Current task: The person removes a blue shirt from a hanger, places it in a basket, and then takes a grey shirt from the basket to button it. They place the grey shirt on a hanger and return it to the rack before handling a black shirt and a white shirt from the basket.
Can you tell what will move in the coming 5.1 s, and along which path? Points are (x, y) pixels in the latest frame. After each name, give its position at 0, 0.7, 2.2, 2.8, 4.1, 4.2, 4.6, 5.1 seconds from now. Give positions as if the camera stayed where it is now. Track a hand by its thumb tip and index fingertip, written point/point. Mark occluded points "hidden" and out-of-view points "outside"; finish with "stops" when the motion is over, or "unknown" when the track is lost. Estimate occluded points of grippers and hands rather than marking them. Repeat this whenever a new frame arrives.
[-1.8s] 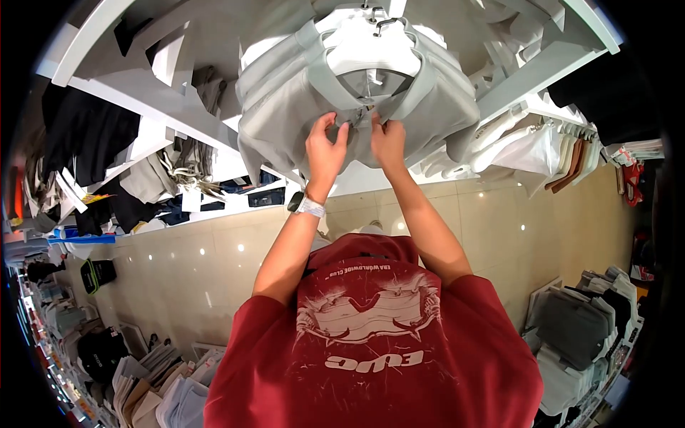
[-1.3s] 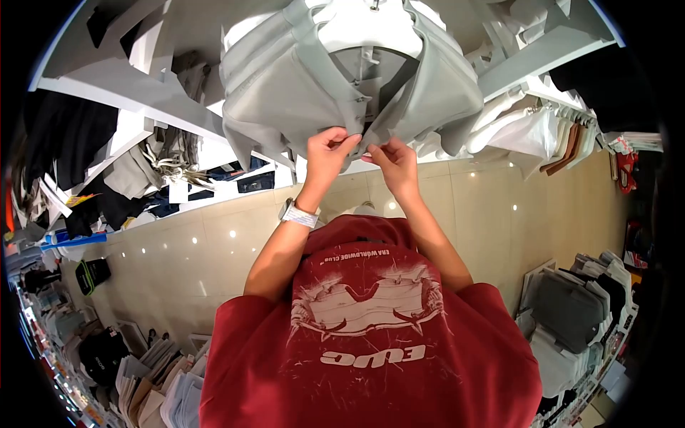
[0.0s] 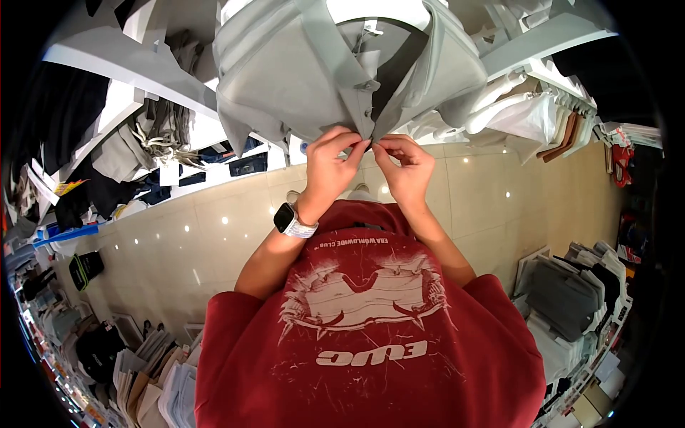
grey polo shirt: (353, 107) (346, 107) (341, 100) (347, 102) (345, 97) (346, 96) (355, 100) (357, 104)
left hand: (366, 141)/(360, 139) (366, 142)/(361, 148) (366, 110)/(362, 109) (365, 121)/(358, 119) (370, 119)/(363, 121) (371, 115)/(362, 117) (373, 103)/(370, 88) (362, 85)/(352, 80)
right hand: (379, 147)/(381, 143) (370, 146)/(379, 136) (375, 121)/(383, 131) (380, 129)/(380, 127) (389, 116)/(386, 112) (388, 111)/(389, 103) (384, 112)/(387, 109) (408, 87)/(399, 98)

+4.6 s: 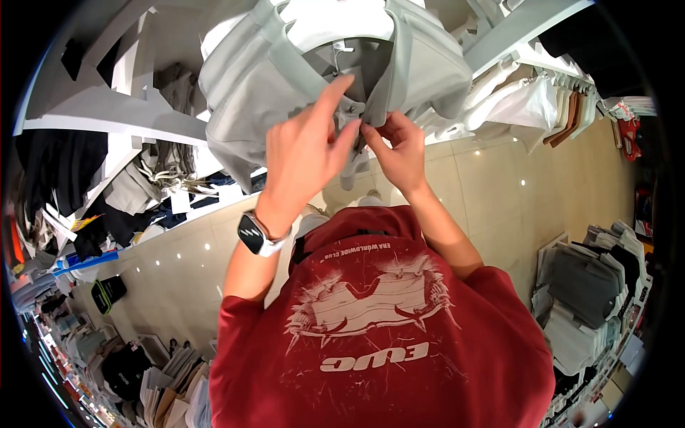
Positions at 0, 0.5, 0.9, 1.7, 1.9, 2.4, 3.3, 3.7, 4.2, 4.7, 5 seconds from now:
grey polo shirt: (348, 112) (350, 117) (349, 118) (377, 97) (376, 98) (361, 104) (351, 102) (351, 102) (351, 102) (351, 102) hidden
left hand: (347, 125)/(341, 112) (337, 108)/(326, 105) (348, 98)/(339, 94) (367, 106)/(357, 107) (370, 107)/(354, 109) (365, 108)/(357, 106) (364, 101)/(360, 95) (330, 203)/(330, 205) (190, 289)/(198, 288) (144, 294)/(148, 292) (121, 302)/(127, 300)
right hand: (365, 129)/(369, 125) (385, 100)/(378, 113) (377, 107)/(372, 107) (373, 113)/(377, 103) (365, 116)/(377, 99) (374, 116)/(378, 99) (373, 129)/(370, 123) (307, 228)/(325, 232) (188, 306)/(196, 307) (146, 308)/(151, 308) (124, 315)/(128, 315)

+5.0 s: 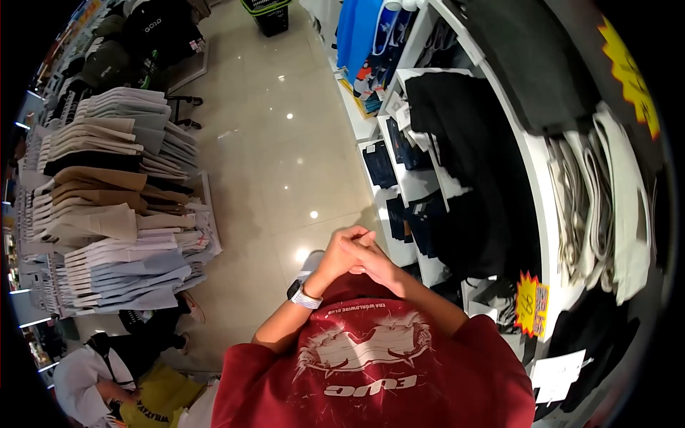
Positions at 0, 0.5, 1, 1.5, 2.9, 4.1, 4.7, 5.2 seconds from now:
left hand: (374, 236)/(370, 242) (295, 92)/(295, 103) (276, 22)/(275, 31) outside outside/(257, 1) outside outside outside
right hand: (349, 239)/(348, 249) (270, 95)/(272, 107) (257, 24)/(257, 30) outside outside outside outside outside

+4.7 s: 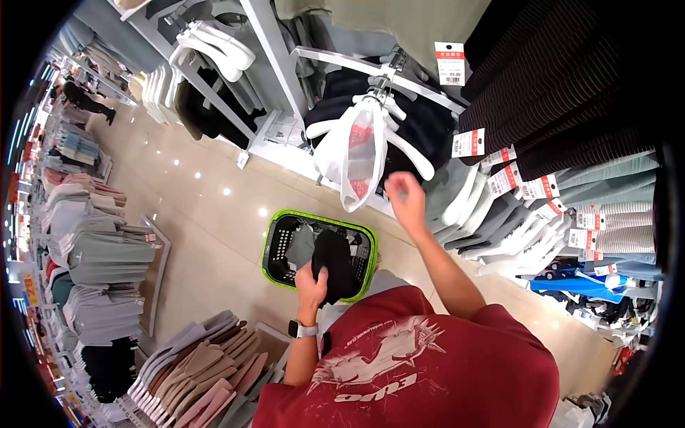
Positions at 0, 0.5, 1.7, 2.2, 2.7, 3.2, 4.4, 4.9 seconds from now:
black shirt: (335, 264) (335, 258) (362, 247) (327, 277) (290, 269) (287, 274) hidden hidden
white plastic bag with red print: (355, 153) (355, 158) (347, 169) (357, 201) (374, 264) (338, 294) (161, 199) (143, 151)
left hand: (327, 268)/(324, 266) (327, 230)/(321, 212) (348, 210)/(360, 217) (319, 257)/(305, 252) (285, 253)/(286, 251) (294, 244)/(300, 243) (124, 175)/(126, 174) (115, 139)/(116, 140)
right hand: (388, 185)/(393, 181) (375, 102)/(382, 100) (377, 119)/(387, 110) (391, 172)/(390, 167) (388, 243)/(387, 239) (348, 264)/(345, 264) (128, 168)/(131, 167) (117, 131)/(120, 130)

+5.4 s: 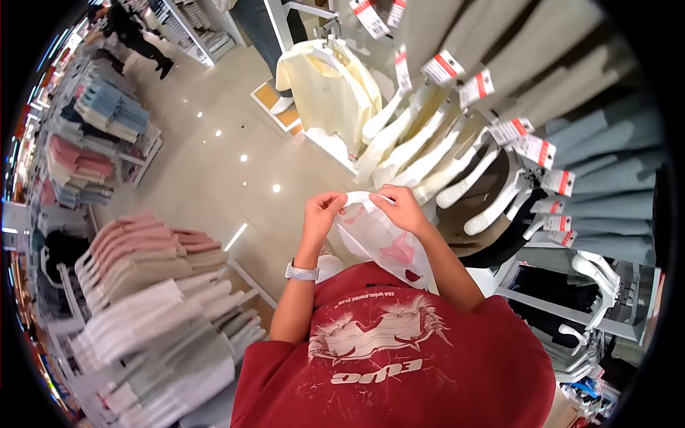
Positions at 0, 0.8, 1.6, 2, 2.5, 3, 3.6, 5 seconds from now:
white plastic bag with red print: (382, 238) (311, 87) (314, 67) (312, 76) stops
left hand: (347, 197)/(350, 199) (305, 37)/(307, 42) (323, 21)/(323, 25) (318, 31)/(321, 32) (314, 79)/(314, 78) (366, 249)/(363, 250) (503, 333)/(495, 333) (535, 383)/(532, 387)
right hand: (373, 200)/(379, 203) (330, 35)/(333, 35) (332, 28)/(337, 33) (327, 38)/(332, 43) (334, 86)/(330, 88) (407, 233)/(394, 220) (501, 333)/(501, 328) (532, 384)/(527, 384)

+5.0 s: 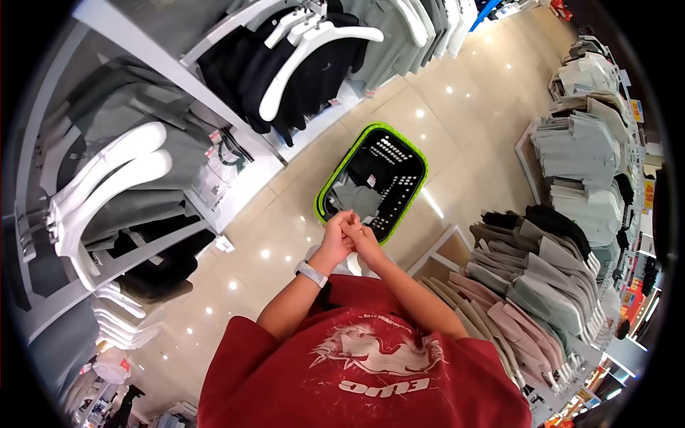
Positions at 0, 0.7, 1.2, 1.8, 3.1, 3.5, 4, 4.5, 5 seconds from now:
black shirt: (370, 171) (370, 171) (370, 171) (355, 161) (400, 144) (412, 153) (405, 116) (402, 113) (396, 114)
left hand: (350, 208)/(354, 221) (351, 210)/(357, 218) (366, 204)/(363, 204) (357, 191)/(356, 188) (362, 168)/(369, 167) (380, 129)/(393, 121) (399, 140)/(394, 137) (357, 101)/(358, 102) (368, 75)/(367, 78)
right hand: (345, 222)/(341, 231) (352, 217)/(352, 230) (380, 197)/(380, 198) (361, 182)/(360, 177) (441, 94)/(435, 100) (425, 151)/(407, 133) (410, 81)/(394, 84) (429, 70)/(422, 80) (427, 85)/(428, 90)

